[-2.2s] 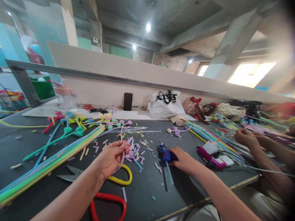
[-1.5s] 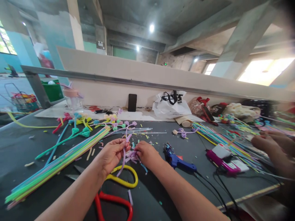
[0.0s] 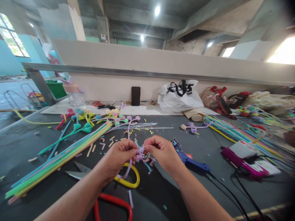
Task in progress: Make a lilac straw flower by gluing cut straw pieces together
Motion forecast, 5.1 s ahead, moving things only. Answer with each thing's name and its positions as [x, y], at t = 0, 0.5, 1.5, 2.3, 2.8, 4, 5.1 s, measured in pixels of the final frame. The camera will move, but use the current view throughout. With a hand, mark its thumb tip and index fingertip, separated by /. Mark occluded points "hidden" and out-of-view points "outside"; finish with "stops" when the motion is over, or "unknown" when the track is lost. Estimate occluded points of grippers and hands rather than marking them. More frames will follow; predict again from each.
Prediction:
left hand: [140, 152]/[138, 152] [142, 152]/[139, 153] [143, 157]/[139, 162] [142, 153]/[139, 156] stops
right hand: [145, 147]/[146, 149] [144, 147]/[146, 148] [144, 153]/[146, 156] [144, 148]/[146, 149] [144, 149]/[146, 150] [141, 151]/[144, 150] [145, 152]/[144, 146]

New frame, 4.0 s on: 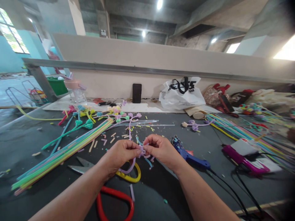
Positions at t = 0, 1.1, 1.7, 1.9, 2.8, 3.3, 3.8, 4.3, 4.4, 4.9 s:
lilac straw flower with stem: [136, 153] [137, 153] [137, 153] [137, 153] [132, 149] [128, 147] [130, 147] [135, 149] stops
blue hot glue gun: [183, 152] [183, 152] [183, 152] [183, 152] [183, 152] [180, 155] [170, 170] [163, 175] stops
left hand: [144, 151]/[142, 154] [142, 150]/[141, 153] [144, 150]/[141, 155] [144, 150]/[140, 157] [140, 147]/[137, 153] [135, 144]/[135, 146] [137, 143]/[136, 148] [142, 145]/[140, 152] stops
right hand: [143, 147]/[145, 146] [147, 148]/[145, 142] [146, 148]/[146, 145] [146, 148]/[146, 146] [161, 136]/[158, 132] [197, 167]/[185, 149] [170, 169]/[168, 160] [165, 174]/[161, 171] [164, 174]/[160, 172] [163, 174]/[163, 175]

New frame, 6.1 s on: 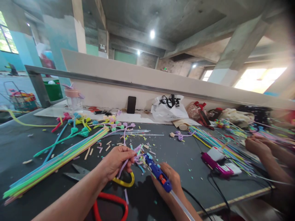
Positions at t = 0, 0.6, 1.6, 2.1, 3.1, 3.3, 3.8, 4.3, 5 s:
lilac straw flower with stem: [131, 155] [123, 148] [127, 153] [130, 158] [130, 162] stops
blue hot glue gun: [157, 173] [168, 154] stops
left hand: [137, 152]/[134, 159] [128, 145]/[128, 147] [133, 150]/[133, 153] [137, 155]/[135, 159] [138, 160]/[134, 166] [138, 160]/[133, 166] [138, 160]/[133, 166] stops
right hand: [155, 175]/[155, 176] [175, 161]/[172, 154] [141, 151]/[141, 155] [143, 153]/[144, 159] [142, 156]/[143, 161] stops

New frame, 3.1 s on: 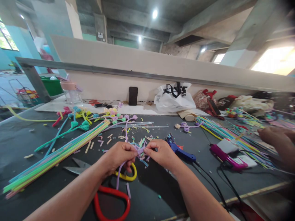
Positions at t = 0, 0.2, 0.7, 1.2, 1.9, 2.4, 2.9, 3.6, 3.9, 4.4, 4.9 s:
lilac straw flower with stem: [131, 156] [131, 156] [131, 156] [131, 156] [131, 156] [130, 155] [131, 154] [133, 154] [135, 158] [140, 156] [146, 150]
left hand: [140, 154]/[136, 160] [140, 154]/[135, 160] [140, 154]/[135, 160] [140, 154]/[134, 161] [141, 156]/[135, 160] [140, 154]/[134, 159] [140, 152]/[137, 157] [139, 152]/[136, 160] [141, 157]/[138, 166] [147, 155]/[143, 160] [152, 150]/[151, 158]
right hand: [145, 149]/[146, 155] [145, 150]/[146, 155] [145, 150]/[146, 156] [145, 150]/[146, 155] [144, 151]/[145, 157] [144, 148]/[144, 154] [149, 144]/[146, 147] [150, 145]/[149, 145] [149, 148]/[149, 152] [152, 147]/[151, 150] [159, 142]/[157, 145]

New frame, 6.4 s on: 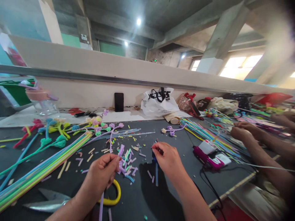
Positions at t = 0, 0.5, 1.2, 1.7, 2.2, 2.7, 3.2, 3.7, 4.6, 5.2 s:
lilac straw flower with stem: [116, 160] [115, 160] [118, 162] [121, 165] [121, 166] [120, 165] [120, 163] [117, 161] stops
blue hot glue gun: [155, 157] [155, 157] [155, 157] [155, 157] [155, 157] [158, 156] [158, 151] [138, 180] [137, 181] [144, 172]
short lilac straw piece: hidden hidden [129, 163] [138, 164] [136, 168] hidden hidden hidden hidden hidden
left hand: [121, 158]/[118, 167] [119, 157]/[116, 167] [122, 159]/[119, 170] [122, 165]/[123, 170] [123, 165]/[123, 172] [124, 162]/[120, 170] [122, 163]/[120, 169] [120, 159]/[118, 168] [122, 161]/[119, 169] [121, 158]/[118, 167]
right hand: [155, 150]/[152, 152] [138, 159]/[133, 158] [133, 165]/[128, 163] [138, 160]/[139, 161] [137, 166]/[137, 168] [164, 161]/[160, 151] [163, 158]/[161, 151] [148, 179]/[144, 177] [150, 177]/[149, 179] [154, 170]/[153, 170]

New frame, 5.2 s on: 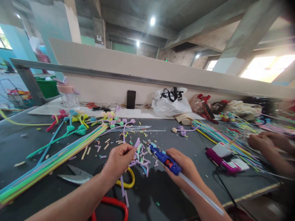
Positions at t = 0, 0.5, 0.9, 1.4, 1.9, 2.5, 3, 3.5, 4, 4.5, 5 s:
lilac straw flower with stem: [133, 150] [132, 149] [133, 150] [135, 153] [140, 157] [140, 159] stops
blue hot glue gun: [164, 158] [168, 155] [180, 163] stops
short lilac straw piece: hidden hidden [140, 162] [145, 153] [146, 158] [145, 157] stops
left hand: [137, 148]/[134, 156] [136, 148]/[133, 155] [136, 148]/[134, 156] [137, 151]/[137, 158] [138, 158]/[137, 166] stops
right hand: [168, 163]/[166, 163] [178, 163]/[172, 152] [144, 164]/[141, 162] [149, 155]/[146, 158] [151, 156]/[151, 161] [150, 154]/[149, 159] stops

